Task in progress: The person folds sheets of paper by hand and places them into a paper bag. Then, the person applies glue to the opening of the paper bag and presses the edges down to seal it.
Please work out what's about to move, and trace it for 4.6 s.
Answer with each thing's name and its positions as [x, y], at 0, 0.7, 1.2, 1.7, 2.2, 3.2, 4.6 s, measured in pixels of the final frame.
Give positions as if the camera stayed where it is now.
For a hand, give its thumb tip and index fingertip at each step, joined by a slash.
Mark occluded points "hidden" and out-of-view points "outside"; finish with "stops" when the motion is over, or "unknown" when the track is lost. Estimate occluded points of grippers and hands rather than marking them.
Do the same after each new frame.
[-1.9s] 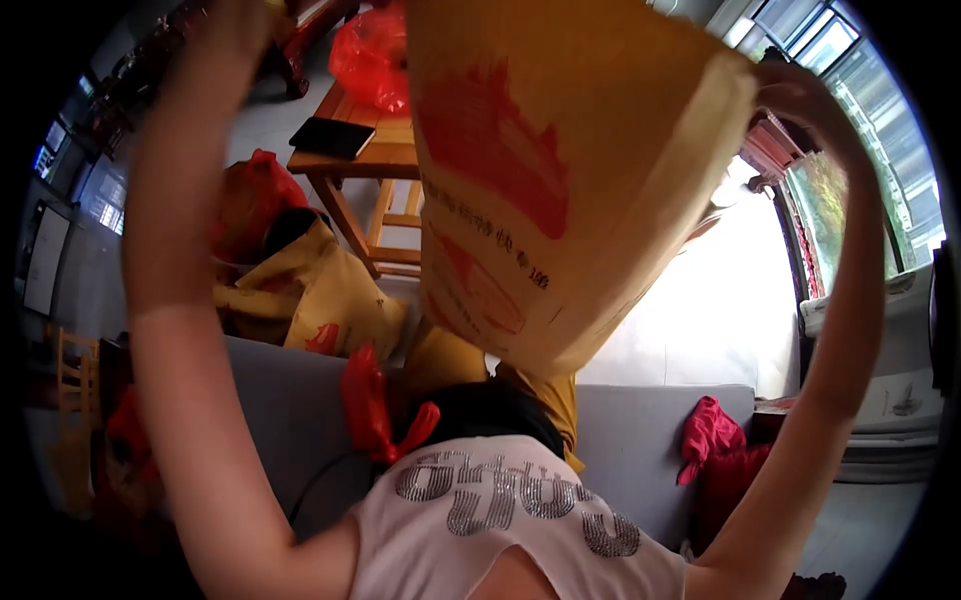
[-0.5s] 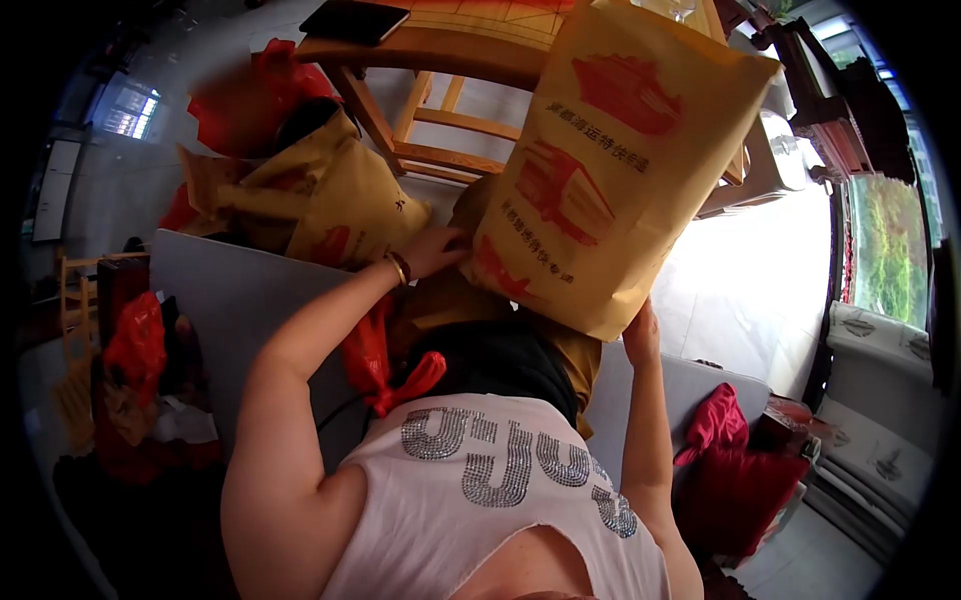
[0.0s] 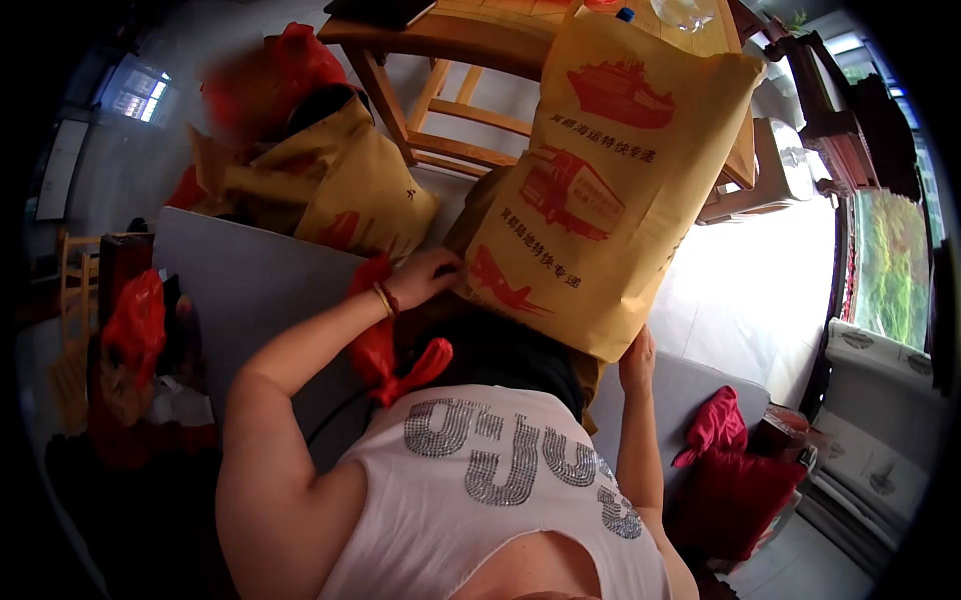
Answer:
yellow paper bag with red vehicle prints: [604, 187] [580, 193] [589, 190] [588, 190] [605, 176] [592, 158] [573, 163]
left hand: [457, 277]/[458, 269] [447, 215]/[448, 220] [518, 168]/[515, 168] [501, 206]/[491, 194] [483, 218]/[480, 208] [454, 227]/[453, 226] [434, 267]/[435, 267]
right hand: [647, 321]/[625, 317] [720, 240]/[699, 226] [727, 186]/[722, 181] [551, 40]/[566, 32] outside outside [677, 174]/[656, 182]

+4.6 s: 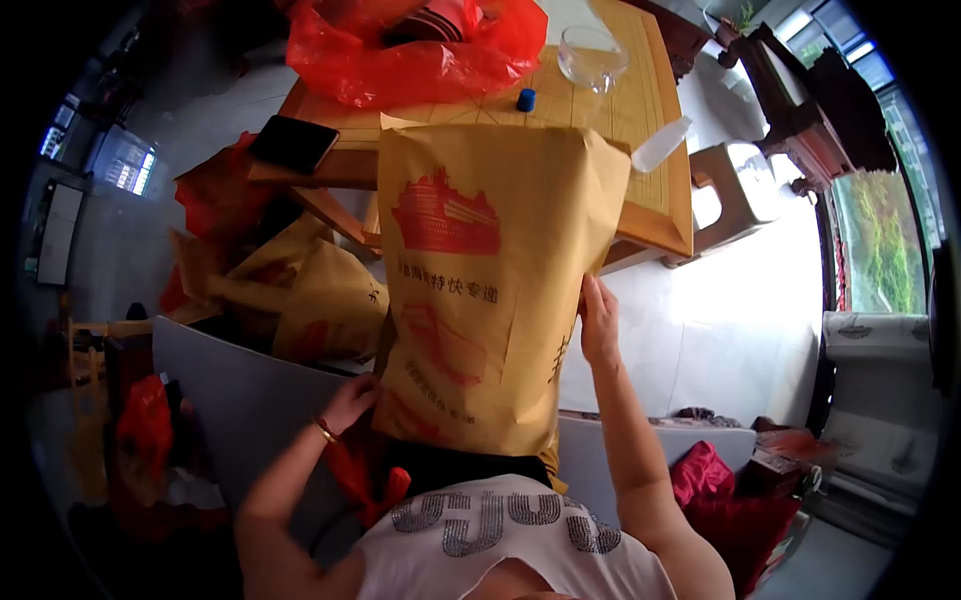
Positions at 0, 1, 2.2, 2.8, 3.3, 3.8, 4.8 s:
yellow paper bag with red vehicle prints: [483, 285] [482, 318] [469, 297] [471, 304] [456, 309] [464, 313] [476, 308]
left hand: [377, 394]/[379, 392] [530, 251]/[525, 188] [391, 164]/[381, 169] [382, 234]/[393, 244] [357, 258]/[373, 265] [464, 222]/[447, 173] [450, 230]/[429, 164]
right hand: [590, 275]/[571, 288] [585, 261]/[597, 232] [461, 214]/[466, 170] [458, 198]/[464, 160] [463, 199]/[463, 158] [463, 207]/[460, 159] [549, 244]/[564, 189]

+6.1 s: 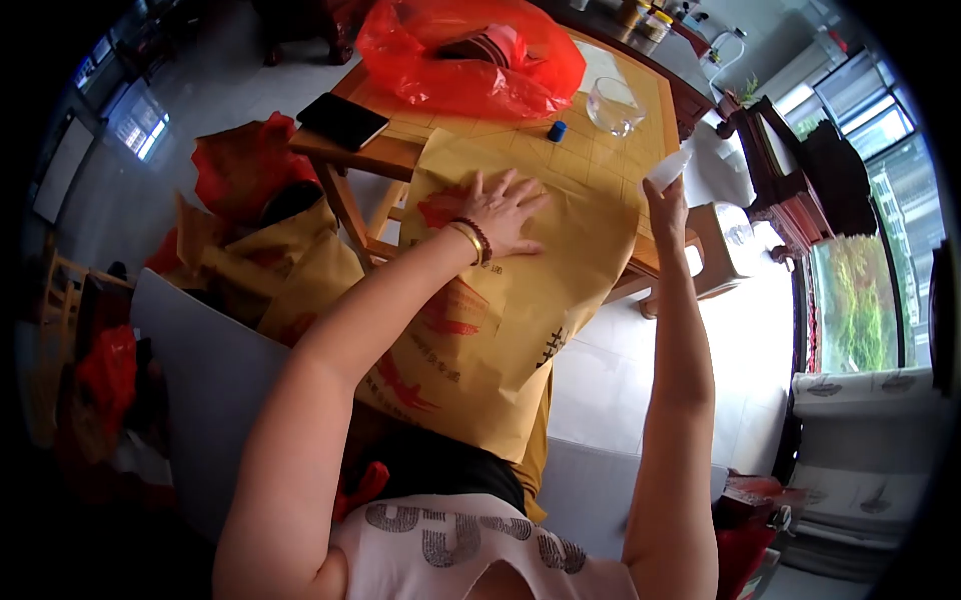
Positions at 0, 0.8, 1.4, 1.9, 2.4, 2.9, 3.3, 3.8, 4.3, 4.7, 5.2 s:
yellow paper bag with red vehicle prints: [495, 297] [469, 301] stops
translucent glue bottle: [668, 168] [502, 149] [481, 139] [465, 145] [484, 151] [486, 154] [485, 154] [481, 153] [506, 160] [542, 170] [486, 151]
left hand: [538, 250]/[543, 194] [454, 194]/[452, 159] stops
right hand: [644, 179]/[660, 178] [518, 158]/[522, 137] [503, 150]/[488, 120] [504, 156]/[468, 138] [518, 170]/[491, 144] [521, 181]/[498, 151] [525, 179]/[502, 150] [516, 167]/[492, 141] [543, 180]/[520, 155] [578, 192]/[558, 164] [520, 164]/[494, 141]

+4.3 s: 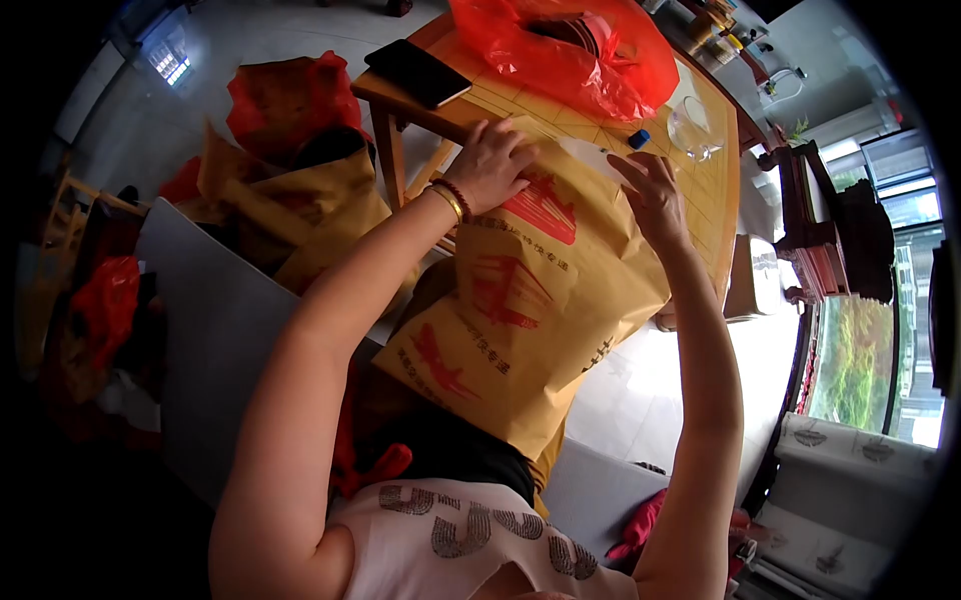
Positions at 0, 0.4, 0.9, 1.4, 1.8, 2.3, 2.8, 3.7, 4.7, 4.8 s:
yellow paper bag with red vehicle prints: [526, 294] [530, 294] [525, 293] [533, 293] [540, 296] [544, 296] stops
translucent glue bottle: [595, 157] [629, 178] [577, 143] [672, 225] [655, 205] [686, 240] [658, 214] [661, 206] [676, 217] [693, 235]
left hand: [525, 183]/[537, 148] [524, 182]/[540, 147] [525, 182]/[539, 147] [523, 181]/[538, 145] [592, 240]/[618, 204] [594, 242]/[615, 208] [592, 242]/[613, 209] [605, 247]/[632, 222] stops
right hand: [628, 188]/[615, 159] [659, 210]/[650, 178] [610, 166]/[593, 138] [694, 257]/[689, 229] [677, 237]/[670, 205] [701, 269]/[702, 242] [679, 247]/[676, 219] [691, 208]/[680, 217] [705, 218]/[694, 228] [722, 239]/[710, 249]

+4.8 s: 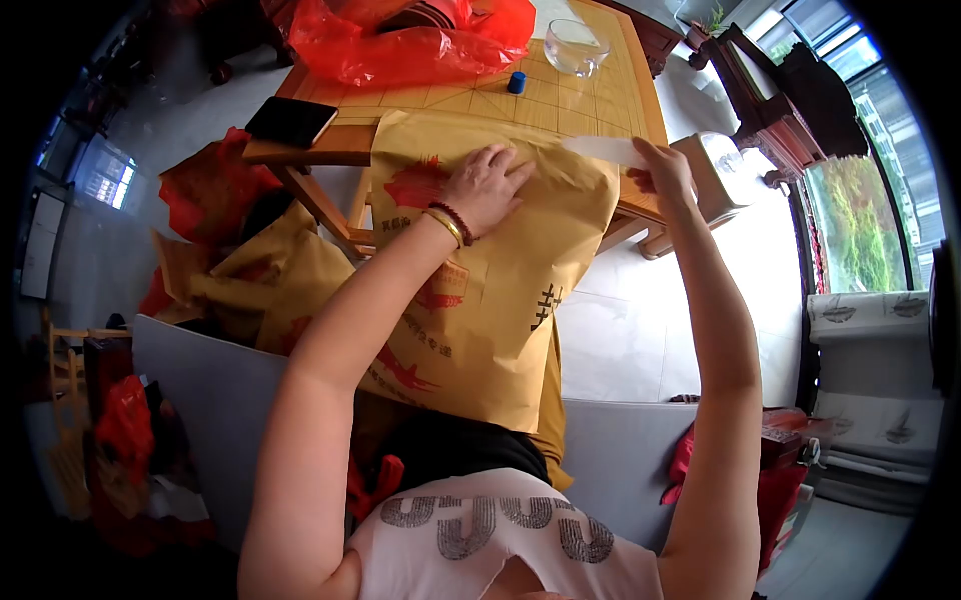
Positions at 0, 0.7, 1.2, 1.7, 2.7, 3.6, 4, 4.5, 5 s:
translucent glue bottle: [607, 150] [640, 170] [641, 171] [644, 168] [666, 119] [655, 126] stops
left hand: [518, 199]/[532, 165] [550, 202]/[562, 166] [553, 203]/[567, 166] [551, 203]/[566, 167] [549, 203]/[564, 168] [587, 199]/[591, 168] [590, 198]/[597, 169] [574, 160]/[576, 154] [568, 152]/[575, 129]
right hand: [636, 140]/[632, 157] [671, 166]/[662, 177] [674, 168]/[664, 179] [676, 165]/[666, 175] [647, 135]/[649, 123] [629, 158]/[628, 160] [614, 158]/[617, 152] [614, 156]/[613, 151] [623, 154]/[621, 152]

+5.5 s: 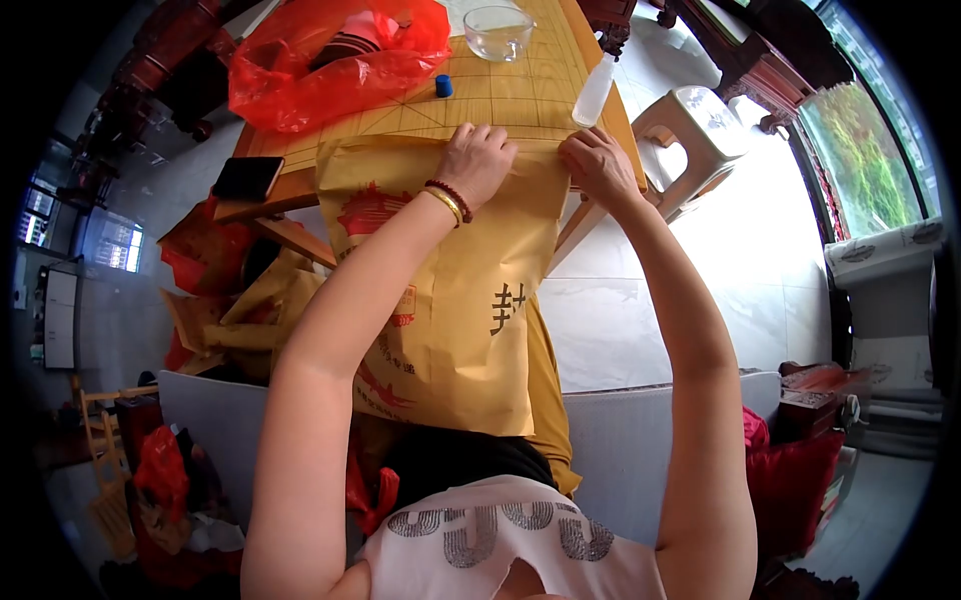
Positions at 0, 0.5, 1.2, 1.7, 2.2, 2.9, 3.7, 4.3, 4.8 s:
yellow paper bag with red vehicle prints: [441, 285] [437, 283] [435, 286] [431, 288] [431, 287] [428, 287] stops
left hand: [502, 156]/[504, 153] [499, 161]/[506, 153] [433, 150]/[432, 146] [416, 167]/[422, 146] [416, 166]/[421, 149] [371, 159]/[372, 129] [322, 177]/[325, 170] [378, 207]/[336, 160] [417, 198]/[389, 143]
right hand: [565, 157]/[565, 150] [572, 184]/[583, 147] [478, 175]/[492, 144] [433, 205]/[447, 150] [466, 193]/[483, 148] [427, 195]/[429, 151] [430, 197]/[425, 156] [430, 206]/[425, 155] [421, 197]/[426, 157]

